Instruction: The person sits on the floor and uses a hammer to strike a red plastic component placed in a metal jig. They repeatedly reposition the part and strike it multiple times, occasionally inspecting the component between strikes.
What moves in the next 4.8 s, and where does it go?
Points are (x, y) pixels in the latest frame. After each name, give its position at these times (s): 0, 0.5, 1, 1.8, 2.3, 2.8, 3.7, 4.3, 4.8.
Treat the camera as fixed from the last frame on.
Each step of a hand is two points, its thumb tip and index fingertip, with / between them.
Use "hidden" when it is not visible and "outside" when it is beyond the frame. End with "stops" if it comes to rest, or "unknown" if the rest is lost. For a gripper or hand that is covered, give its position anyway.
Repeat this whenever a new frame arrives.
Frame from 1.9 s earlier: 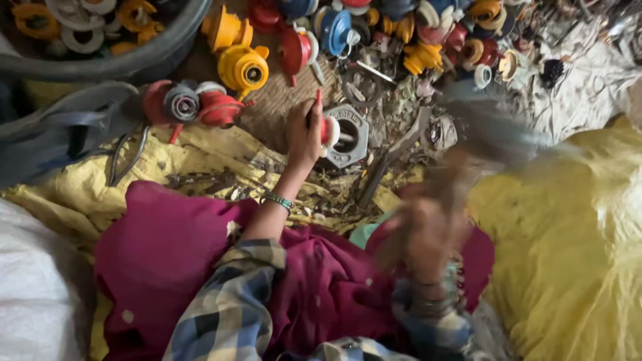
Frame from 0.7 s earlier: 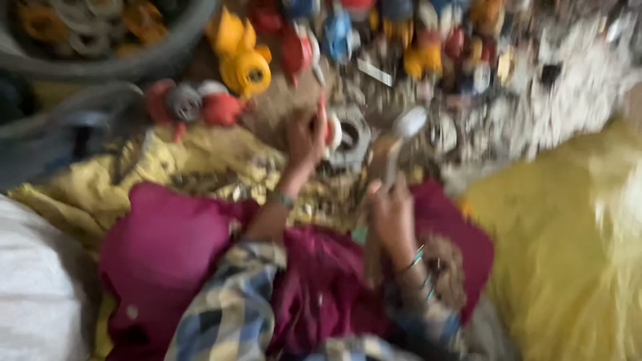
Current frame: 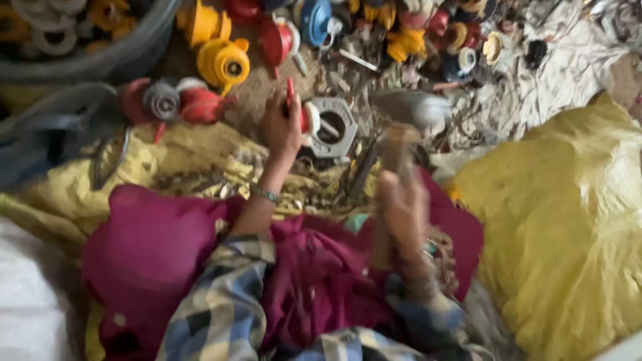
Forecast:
wooden-handled hammer: (398, 155) (337, 152) (564, 219) (371, 153) (574, 221) (488, 144) (355, 155) stops
left hand: (295, 95)/(292, 96) (299, 98)/(302, 106) (298, 98)/(292, 88) (295, 95)/(290, 84) (297, 97)/(292, 85) (294, 90)/(288, 80) (281, 88)/(280, 82) (279, 90)/(284, 83) (292, 93)/(295, 102)
right hand: (386, 183)/(385, 178) (333, 162)/(338, 158) (575, 233)/(565, 213) (367, 155)/(368, 156) (579, 209)/(583, 196) (452, 188)/(452, 174) (355, 163)/(345, 172) stops

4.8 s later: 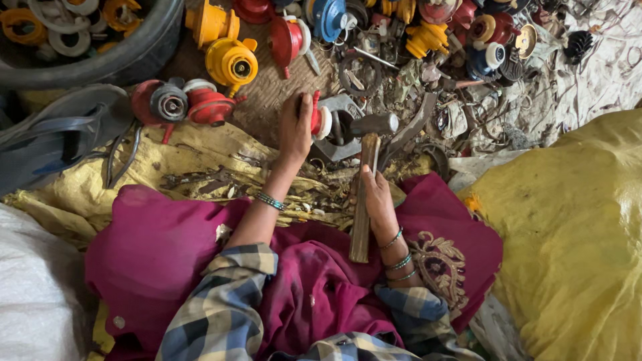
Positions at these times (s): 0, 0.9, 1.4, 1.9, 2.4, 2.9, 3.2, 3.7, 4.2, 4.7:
wooden-handled hammer: (369, 160) (346, 158) (567, 254) (549, 160) (343, 154) (588, 259) (505, 169) (441, 143) (352, 153) (598, 253)
red and white plastic component: (318, 120) (318, 117) (324, 122) (309, 114) (307, 113) (314, 116) (323, 116) (327, 116) (327, 115) (322, 117)
left hand: (308, 96)/(312, 104) (315, 112)/(310, 91) (318, 112)/(314, 93) (298, 102)/(295, 86) (296, 97)/(299, 91) (299, 97)/(307, 91) (308, 98)/(309, 94) (316, 99)/(311, 89) (318, 100)/(313, 90) (310, 101)/(306, 88)
right hand: (367, 168)/(358, 174) (349, 174)/(354, 173) (527, 243)/(526, 219) (480, 196)/(473, 182) (344, 177)/(353, 165) (562, 276)/(563, 218) (442, 207)/(432, 168) (413, 181)/(409, 177) (362, 169)/(362, 171) (577, 232)/(585, 213)

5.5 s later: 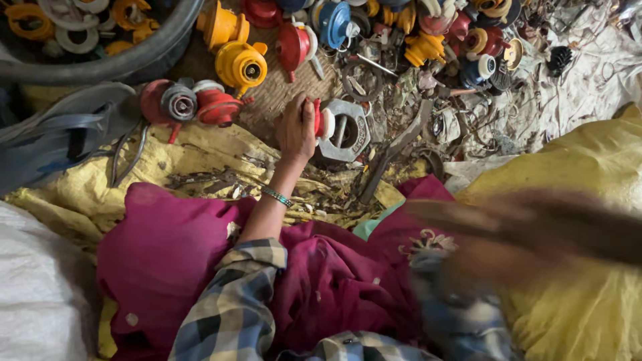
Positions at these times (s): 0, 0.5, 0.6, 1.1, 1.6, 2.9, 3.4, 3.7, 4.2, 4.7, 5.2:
wooden-handled hammer: (572, 231) (457, 163) (457, 151) (384, 167) (360, 182) stops
red and white plastic component: (321, 121) (317, 114) (314, 112) (320, 110) (331, 121) (374, 128) (376, 129) (377, 127) (381, 124) (375, 125) (371, 124)
left hand: (309, 104)/(307, 95) (291, 86)/(308, 86) (280, 79)/(307, 78) (292, 88)/(325, 91) (319, 97)/(329, 91) (350, 131)/(352, 107) (361, 147)/(369, 133) (366, 142)/(363, 133) (362, 136)/(355, 131) (353, 127)/(344, 138) (346, 123)/(353, 138)
right hand: (506, 224)/(521, 208) (436, 179)/(431, 174) (434, 165)/(426, 164) (385, 157)/(372, 164) (367, 156)/(378, 131) (395, 128)/(378, 120) (391, 128)/(371, 127) (395, 128)/(379, 123) (399, 128)/(387, 124) (388, 130)/(380, 122) (386, 129)/(375, 123)

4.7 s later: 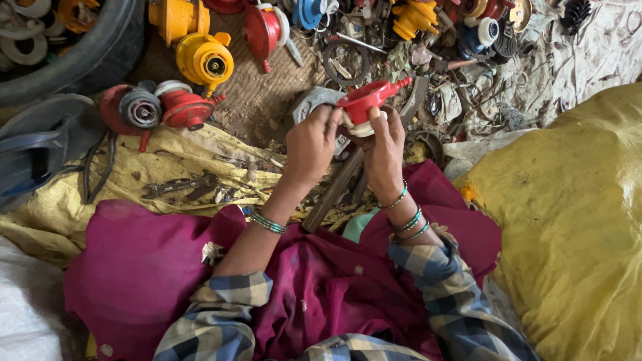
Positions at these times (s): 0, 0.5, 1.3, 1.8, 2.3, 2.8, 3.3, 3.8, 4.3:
red and white plastic component: (365, 106) (360, 106) (363, 100) (328, 117) (327, 124) (332, 117) (327, 116) (337, 114) (342, 123)
left hand: (340, 111)/(332, 124) (331, 107)/(342, 123) (344, 128)/(336, 107) (348, 117)/(335, 79) (350, 133)/(340, 92) (331, 132)/(334, 73) (337, 131)/(334, 79) (333, 109)/(333, 81) (353, 139)/(347, 88)
right hand: (379, 111)/(371, 103) (376, 111)/(364, 104) (364, 118)/(374, 96) (327, 147)/(346, 104) (327, 150)/(341, 109) (328, 142)/(353, 104) (364, 116)/(340, 110) (335, 134)/(349, 103) (343, 140)/(347, 100)

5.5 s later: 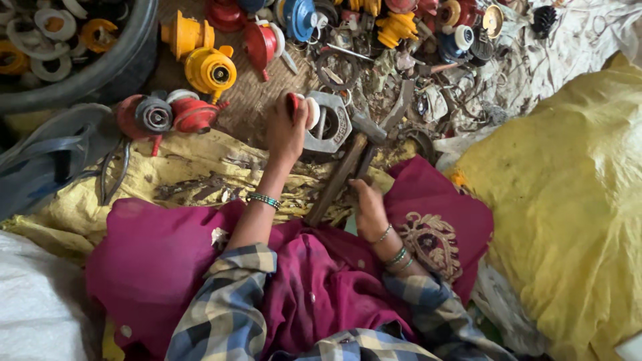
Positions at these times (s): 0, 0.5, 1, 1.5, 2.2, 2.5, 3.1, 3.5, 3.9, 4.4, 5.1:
wooden-handled hammer: (349, 163) (352, 165) (373, 169) (393, 166) (621, 184) (385, 176) (622, 165) (461, 161) (489, 165) outside (420, 167)
left hand: (303, 100)/(293, 95) (316, 100)/(290, 74) (315, 129)/(303, 106) (306, 134)/(304, 126) (309, 132)/(306, 129) (309, 133)/(309, 130) (305, 136)/(303, 134) (301, 135)/(301, 133) (303, 135)/(304, 133) (302, 134)/(300, 134) (306, 130)/(303, 130)
right hand: (356, 178)/(355, 175) (329, 178)/(332, 175) (352, 157)/(344, 155) (352, 174)/(364, 163) (443, 181)/(447, 176) (350, 171)/(358, 159) (431, 182)/(448, 165) (398, 183)/(396, 177) (387, 168)/(389, 163) (494, 202)/(484, 189) (376, 167)/(371, 168)

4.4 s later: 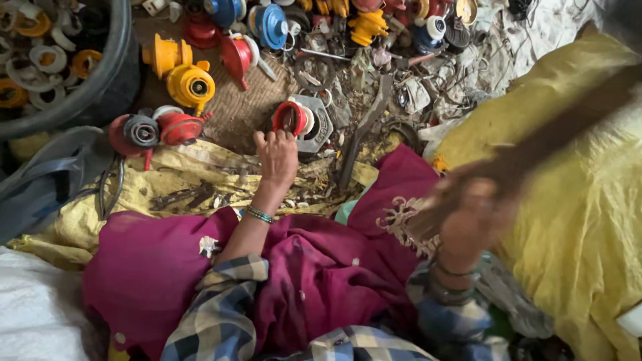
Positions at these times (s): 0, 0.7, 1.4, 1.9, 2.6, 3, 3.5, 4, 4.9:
wooden-handled hammer: (567, 120) (369, 140) (338, 149) (343, 150) (337, 150) (415, 132) (367, 154) (355, 142) (382, 142)
red and white plastic component: (292, 118) (293, 117) (301, 120) (311, 128) (294, 113) stops
left hand: (290, 137)/(289, 138) (293, 133)/(290, 133) (314, 131)/(307, 123) (295, 131)/(305, 133) (298, 133)/(300, 115) (301, 129)/(301, 130) stops
right hand: (470, 181)/(461, 170) (363, 163)/(359, 164) (336, 180)/(342, 170) (342, 177)/(341, 172) (336, 181)/(338, 172) (381, 182)/(390, 167) (361, 180)/(362, 176) (344, 180)/(348, 173) (374, 176)/(374, 174)

